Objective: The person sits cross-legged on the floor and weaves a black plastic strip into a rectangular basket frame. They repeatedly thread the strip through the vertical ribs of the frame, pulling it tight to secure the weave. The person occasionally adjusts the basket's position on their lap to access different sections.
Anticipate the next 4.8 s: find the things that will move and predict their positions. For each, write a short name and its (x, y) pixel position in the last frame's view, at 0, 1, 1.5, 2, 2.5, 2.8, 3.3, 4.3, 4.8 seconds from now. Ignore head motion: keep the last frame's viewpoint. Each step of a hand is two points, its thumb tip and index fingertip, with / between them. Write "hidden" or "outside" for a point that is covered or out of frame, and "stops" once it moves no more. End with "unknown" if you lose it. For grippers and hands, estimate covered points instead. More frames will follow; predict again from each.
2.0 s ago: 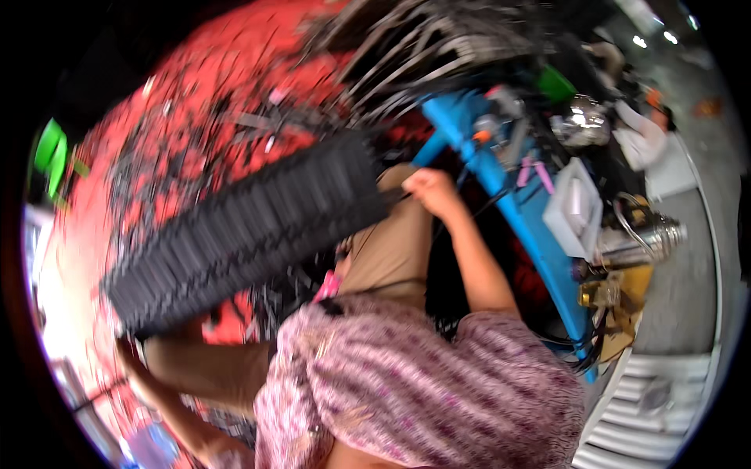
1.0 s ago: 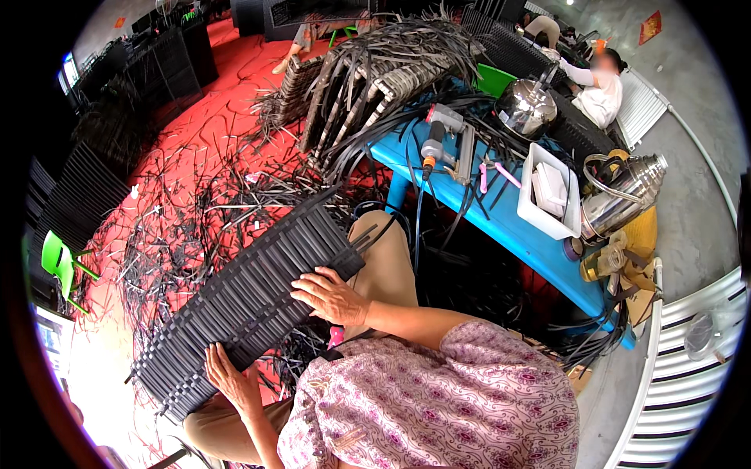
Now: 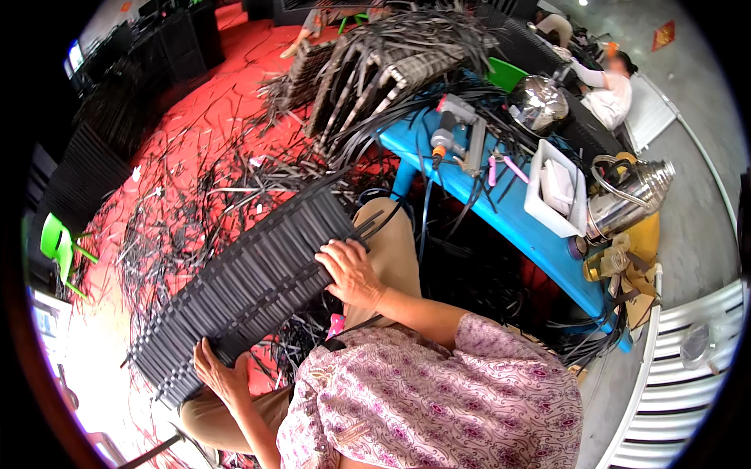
black woven basket panel: (241, 291) (234, 295) (228, 290) (229, 307) (226, 303) (224, 311) (240, 308) (199, 325) (199, 325)
long black plastic strip: hidden hidden hidden hidden hidden hidden hidden outside (354, 371)
left hand: (244, 357)/(201, 337) (228, 369)/(193, 346) (194, 386)/(162, 369) (165, 405)/(144, 381) (190, 306)/(172, 296) (257, 249)/(230, 230) (194, 324)/(180, 312) outside outside
right hand: (328, 288)/(319, 255) (351, 255)/(338, 228) (340, 257)/(327, 234) (320, 297)/(306, 266) (358, 263)/(357, 235) (401, 288)/(400, 283) (400, 259)/(395, 260) (389, 261)/(380, 260) unknown

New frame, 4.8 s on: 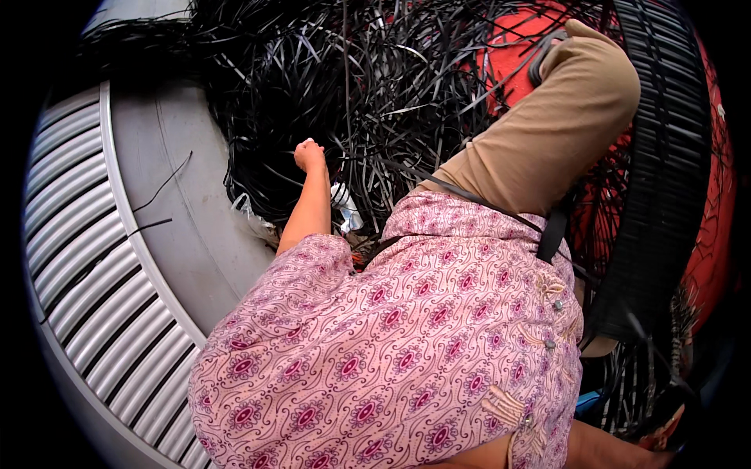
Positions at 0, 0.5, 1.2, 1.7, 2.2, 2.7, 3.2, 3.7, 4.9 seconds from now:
long black plastic strip: (469, 197) (492, 197) (589, 359) (618, 111) (662, 52) hidden (662, 293) (653, 273) (613, 382)
left hand: (309, 140)/(313, 143) (356, 97)/(359, 102) (582, 191)/(612, 162) (648, 123)/(635, 127) unknown

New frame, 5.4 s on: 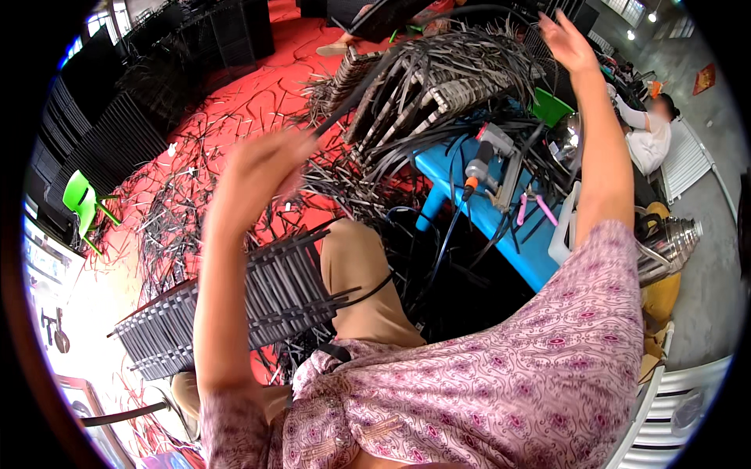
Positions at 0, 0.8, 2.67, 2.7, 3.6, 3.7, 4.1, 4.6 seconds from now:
long black plastic strip: (352, 100) (462, 120) hidden hidden (214, 419) (216, 381) (279, 303) (293, 286)
left hand: (299, 152)/(303, 162) (443, 156)/(432, 133) outside outside (230, 426)/(232, 426) (230, 397)/(242, 399) (278, 342)/(292, 349) (280, 353)/(293, 360)
right hand: (554, 11)/(535, 7) (508, 117)/(507, 112) (350, 139)/(358, 123) (351, 139)/(358, 123) (201, 424)/(193, 407) (190, 368)/(184, 361) (262, 258)/(243, 261) (304, 213)/(275, 212)

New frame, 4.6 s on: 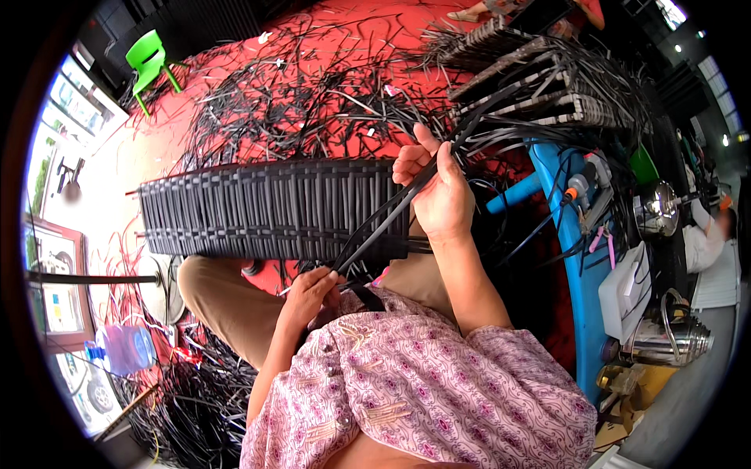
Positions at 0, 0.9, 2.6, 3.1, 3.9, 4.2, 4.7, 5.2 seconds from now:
black woven basket panel: (276, 211) (276, 211) (276, 211) (276, 211) (276, 211) (276, 211) (276, 211) (293, 215)
long black plastic strip: (393, 211) (393, 225) (638, 261) (385, 285) (386, 277) (382, 281) (387, 287) (414, 224)
left hand: (332, 273)/(341, 285) (325, 305)/(320, 317) (401, 66)/(397, 47) (383, 280)/(383, 266) (376, 276)/(377, 265) (373, 275)/(372, 269) (379, 292)/(378, 290) (387, 219)/(376, 210)
right hand: (454, 144)/(418, 129) (491, 107)/(468, 116) (699, 232)/(685, 250) (386, 293)/(392, 292) (392, 281)/(385, 286) (391, 288)/(388, 285) (398, 298)/(396, 293) (424, 231)/(423, 232)

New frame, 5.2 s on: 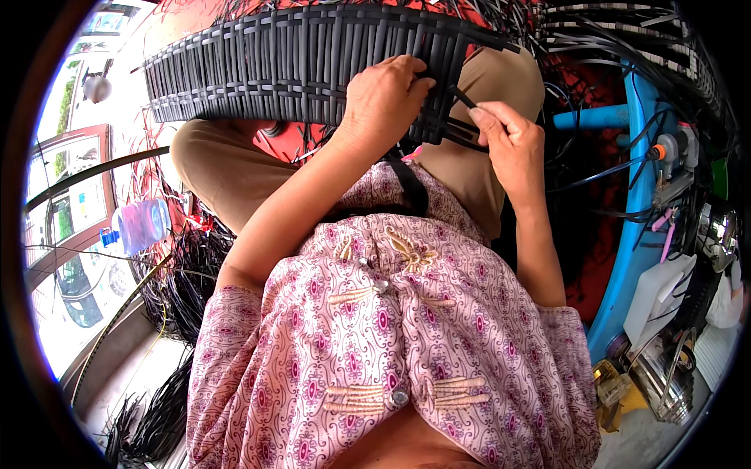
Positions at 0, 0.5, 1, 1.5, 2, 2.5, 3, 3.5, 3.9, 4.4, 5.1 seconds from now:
long black plastic strip: (465, 98) (455, 86) (442, 87) (463, 89) (459, 117) (462, 130) (460, 130) (449, 128) (450, 138) (471, 98) (447, 96)
left hand: (428, 83)/(417, 70) (428, 82)/(419, 67) (427, 85)/(420, 65) (431, 87)/(424, 76) (437, 94)/(447, 100) (442, 111)/(447, 110) (435, 113)/(438, 111) (436, 117)/(442, 113) (439, 137)/(443, 132) (426, 87)/(419, 80) (424, 87)/(418, 74)
right hand: (475, 111)/(475, 113) (465, 95)/(465, 97) (452, 89)/(459, 95) (473, 103)/(479, 114) (475, 112)/(465, 114) (484, 118)/(471, 99) (472, 126)/(463, 115) (457, 140)/(456, 135) (456, 149)/(458, 144) (480, 106)/(478, 105) (456, 97)/(460, 95)

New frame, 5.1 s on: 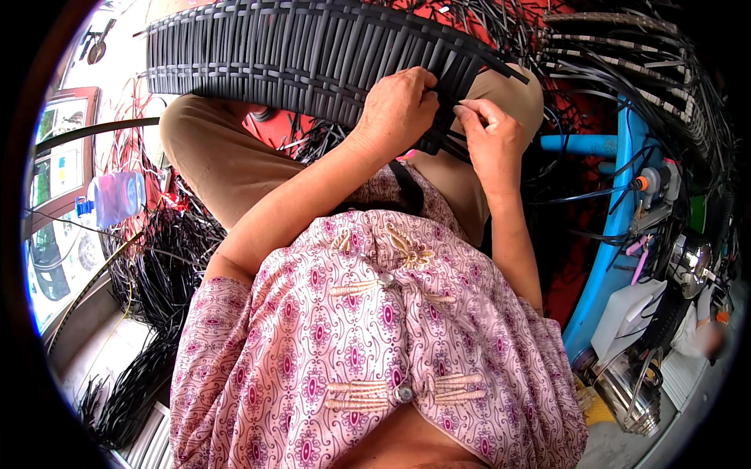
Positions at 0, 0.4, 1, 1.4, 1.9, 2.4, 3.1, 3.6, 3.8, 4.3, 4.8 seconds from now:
black woven basket panel: (317, 59) (314, 59) (293, 57) (302, 56) (300, 59) (300, 59) (280, 60) (294, 61) (293, 61) (288, 60) (261, 64)
long black plastic strip: (452, 106) (444, 100) (430, 66) (446, 64) (426, 74) (411, 81) (386, 56) (396, 67) (389, 73) (370, 70) (340, 35)
left hand: (431, 93)/(427, 80) (431, 98)/(429, 85) (405, 57)/(400, 50) (413, 73)/(400, 64) (409, 70)/(401, 63) (399, 77)/(397, 69) (363, 46)/(359, 49) (377, 65)/(367, 57) (374, 64)/(368, 57) (355, 64)/(349, 63) (314, 33)/(316, 35)
right hand: (460, 108)/(464, 106) (454, 102)/(455, 104) (438, 78)/(445, 61) (451, 65)/(443, 64) (430, 72)/(433, 75) (417, 79)/(421, 79) (391, 64)/(390, 61) (400, 67)/(401, 69) (394, 73)/(398, 74) (380, 70)/(387, 66) (351, 47)/(351, 47)

